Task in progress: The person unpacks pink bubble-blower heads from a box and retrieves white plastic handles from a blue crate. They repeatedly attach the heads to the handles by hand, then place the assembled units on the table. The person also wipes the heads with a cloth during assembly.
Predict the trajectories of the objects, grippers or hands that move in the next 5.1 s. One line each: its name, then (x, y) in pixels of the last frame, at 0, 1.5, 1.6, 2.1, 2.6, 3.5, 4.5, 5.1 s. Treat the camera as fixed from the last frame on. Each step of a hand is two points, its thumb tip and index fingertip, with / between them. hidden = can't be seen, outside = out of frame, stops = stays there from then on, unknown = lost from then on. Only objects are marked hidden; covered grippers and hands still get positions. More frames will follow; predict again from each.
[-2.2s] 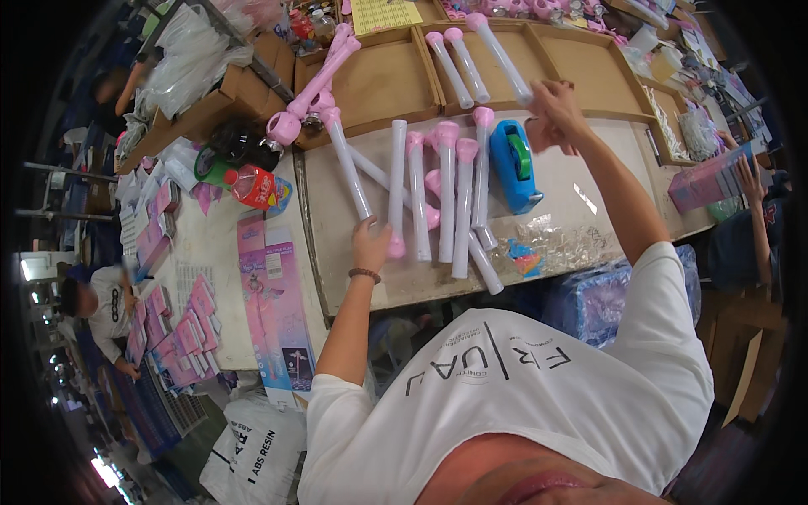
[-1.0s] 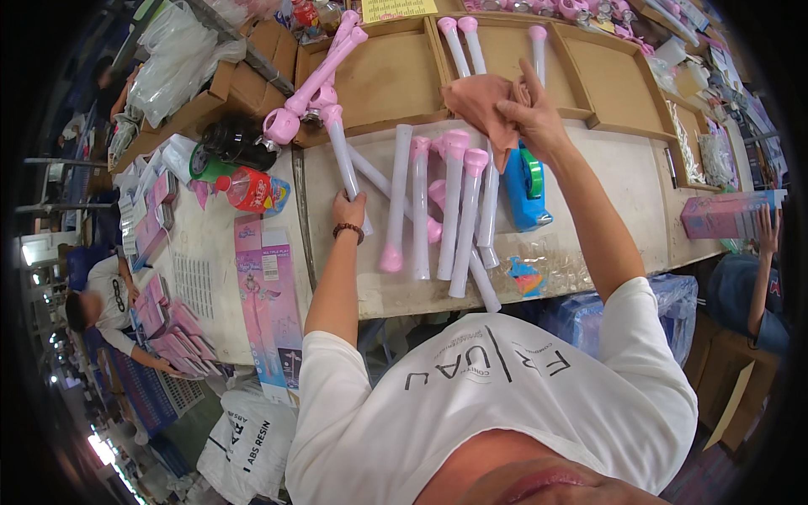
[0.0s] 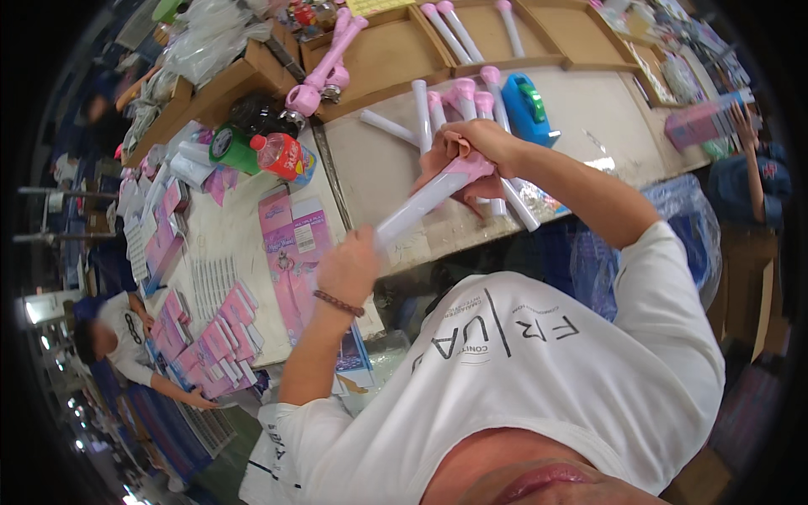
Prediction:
salmon-colored wiping cloth: (452, 164) (500, 112) (497, 133) (519, 213) (525, 259) (501, 232) (476, 248) (535, 70)
white wand with pink head: (423, 205) (498, 143) (500, 143) (486, 152) (414, 176) (414, 186) (436, 159) (480, 35)
white wand with pink head: (422, 114) (422, 114) (422, 114) hidden hidden hidden hidden (418, 147)
left hand: (378, 247)/(362, 238) (499, 213)/(475, 213) (512, 216)/(492, 214) (521, 262)/(519, 232) (383, 135)/(410, 123) (404, 148)/(394, 145) (427, 171)/(409, 156) (428, 195)/(410, 197)
right hand: (441, 130)/(444, 154) (542, 78)/(521, 80) (504, 99)/(490, 109) (509, 191)/(499, 190) (495, 240)/(496, 233) (484, 233)/(481, 213) (474, 247)/(465, 238) (521, 53)/(521, 58)

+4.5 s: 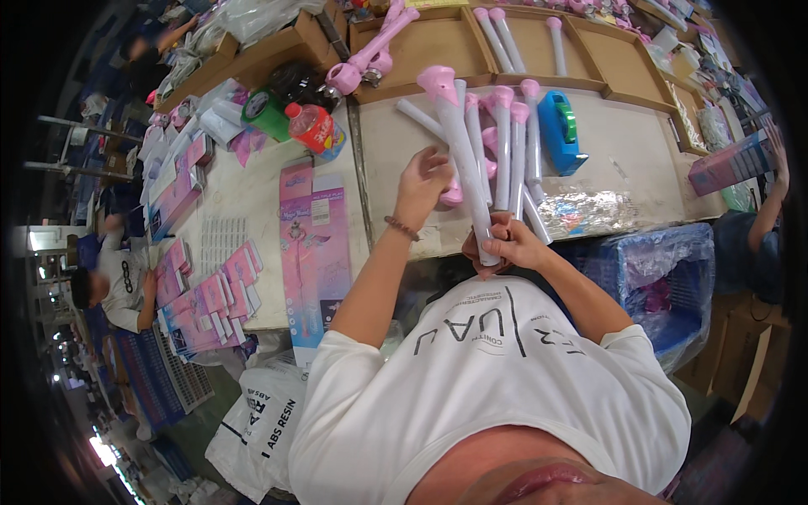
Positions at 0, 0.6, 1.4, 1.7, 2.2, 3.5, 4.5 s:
salmon-colored wiping cloth: (486, 250) (574, 91) (543, 145) (512, 158) (511, 187) (539, 189) (489, 182)
white wand with pink head: (463, 158) (525, 48) (536, 46) stops
white wand with pink head: hidden (448, 144) (385, 185) (458, 201) (469, 215) (532, 226) (487, 217)
left hand: (453, 168)/(438, 150) (449, 193)/(431, 191) (384, 180)/(381, 151) (448, 210)/(432, 187) (462, 199)/(450, 197) (516, 256)/(517, 236) (498, 259)/(492, 247)
right hand: (485, 249)/(478, 239) (563, 72)/(562, 77) (559, 122)/(548, 122) (531, 135)/(518, 134) (526, 163)/(516, 163) (541, 182)/(524, 175) (540, 132)/(495, 138)

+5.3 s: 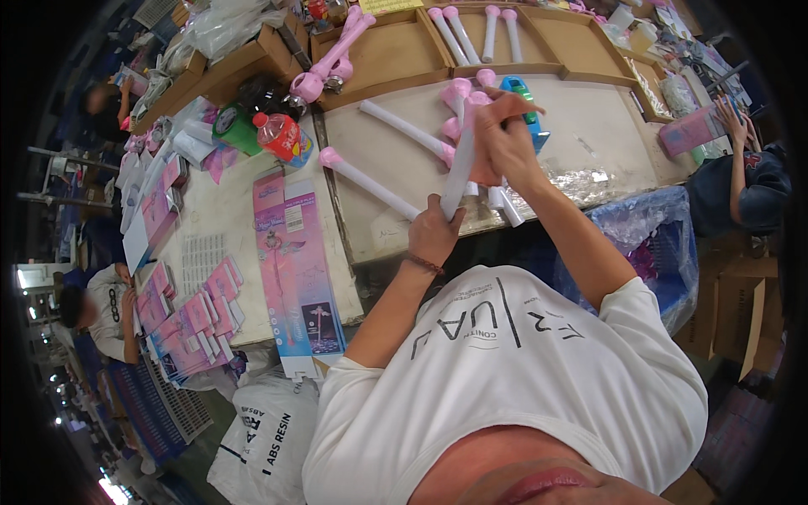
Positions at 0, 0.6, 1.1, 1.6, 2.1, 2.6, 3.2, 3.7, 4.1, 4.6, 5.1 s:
salmon-colored wiping cloth: (492, 141) (570, 154) (551, 189) (536, 171) (527, 239) (558, 247) (567, 246) (537, 240) (536, 197) (516, 68) (467, 83)
white wand with pink head: (460, 170) (531, 215) (530, 180) (514, 163) (507, 217) (470, 207) (469, 210) (478, 225) (482, 121) (475, 33) (475, 33)
white wand with pink head: (369, 183) (369, 183) (369, 183) (369, 183) (369, 183) (369, 183) (369, 183) (369, 183) (369, 183) (366, 197) (398, 153)
left hand: (462, 212)/(442, 207) (516, 263)/(508, 253) (550, 233)/(548, 221) (524, 224)/(498, 197) (526, 196)/(513, 144) (419, 179)/(435, 143) (423, 206)/(448, 130) (504, 208)/(468, 160) (391, 174)/(355, 172) (363, 184)/(342, 186) (414, 161)/(409, 155)
right hand: (489, 102)/(478, 107) (581, 115)/(567, 140) (545, 170)/(526, 163) (530, 138)/(526, 139) (506, 225)/(502, 225) (542, 259)/(541, 257) (555, 214)/(532, 239) (516, 233)/(513, 230) (514, 187)/(512, 187) (507, 51)/(507, 61) (477, 84)/(459, 89)

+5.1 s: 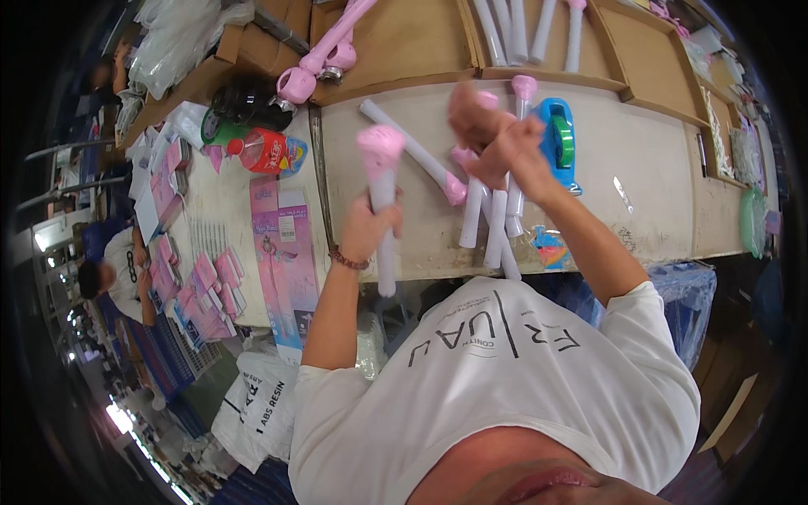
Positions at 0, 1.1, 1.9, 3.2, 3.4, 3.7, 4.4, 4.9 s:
salmon-colored wiping cloth: (480, 130) (420, 294) (566, 252) (488, 331) (503, 369) (513, 296) (485, 303) (612, 99)
white wand with pink head: (383, 205) (371, 304) (508, 299) (407, 275) (385, 293) (386, 229) (431, 217) (579, 33)
left hand: (400, 215)/(399, 201) (428, 265)/(417, 247) (499, 320)/(490, 304) (310, 293)/(344, 252) (239, 294)/(271, 259) (289, 319)/(289, 269) (374, 178)/(395, 165) (423, 197)/(413, 186)
right hand: (490, 142)/(469, 132) (438, 251)/(411, 261) (648, 226)/(578, 214) (461, 333)/(471, 323) (493, 369)/(472, 343) (528, 243)/(509, 247) (475, 312)/(489, 309) (604, 68)/(605, 80)

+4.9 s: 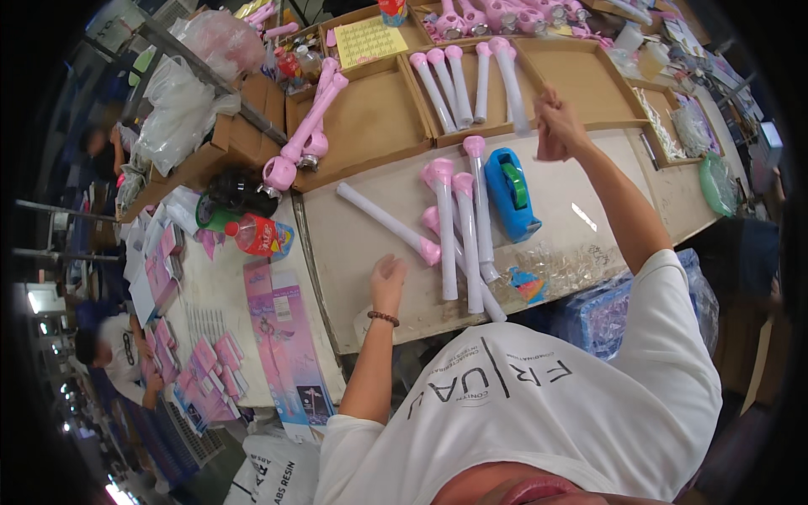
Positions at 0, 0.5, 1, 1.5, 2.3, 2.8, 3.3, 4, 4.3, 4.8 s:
salmon-colored wiping cloth: (548, 133) (568, 170) (550, 216) (586, 269) (564, 386) (551, 315) (545, 294) (534, 322) (540, 374) (548, 332)
white wand with pink head: (511, 83) (489, 94) stops
white wand with pink head: (446, 227) (446, 227) (482, 238) (473, 237) (528, 400) (548, 356) (516, 347) (530, 274) (564, 317) (530, 299)
white wand with pink head: (470, 241) (470, 241) (465, 231) (456, 221) stops
left hand: (403, 263)/(393, 256) (455, 269)/(426, 255) (478, 266)/(460, 255) (473, 287)/(469, 274) (511, 375)/(510, 363) (525, 356)/(528, 339) (506, 358)/(501, 344) (513, 342)/(500, 336) (525, 406)/(532, 404) (484, 327)/(480, 286)
right hand: (535, 107)/(538, 117) (595, 148)/(559, 131) (585, 199)/(551, 173) (622, 261)/(593, 234) (559, 389)/(559, 377) (569, 310)/(551, 313) (578, 256)/(546, 273) (534, 286)/(530, 260) (549, 371)/(513, 352) (522, 312)/(518, 305)

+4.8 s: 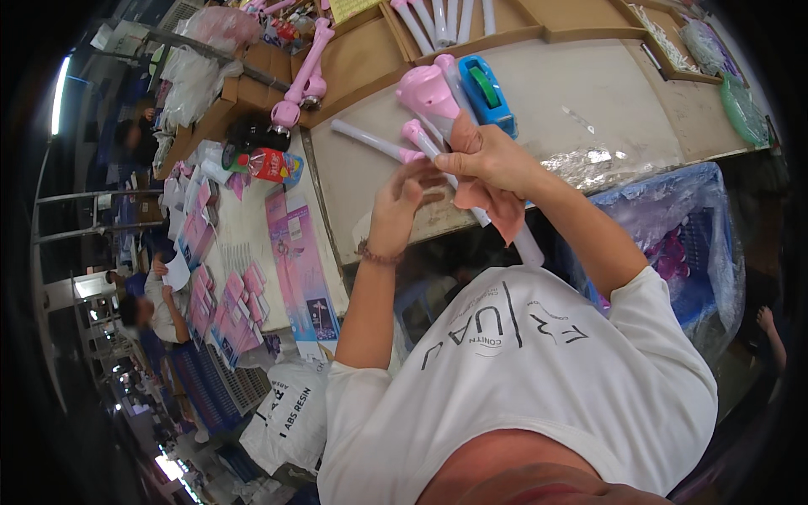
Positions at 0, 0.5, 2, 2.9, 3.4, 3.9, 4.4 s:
salmon-colored wiping cloth: (490, 196) (486, 211) (507, 233) (503, 48) (486, 50) (421, 107) (376, 248)
white wand with pink head: (376, 143) (376, 143) (376, 143) (376, 143) (376, 138) (345, 167) (335, 260)
white wand with pink head: (470, 164) (467, 181) (415, 191) outside outside stops
left hand: (409, 185)/(426, 161) (390, 158)/(428, 138) (389, 159)/(390, 144) (402, 169)/(400, 174) (389, 143)/(393, 151) (356, 144)/(365, 134) (396, 271)/(405, 261)
right hand: (442, 165)/(453, 168) (438, 194)/(455, 193) (487, 219)/(492, 220) (495, 26)/(498, 37) (504, 37)/(480, 40) (439, 90)/(425, 95) (367, 253)/(378, 239)

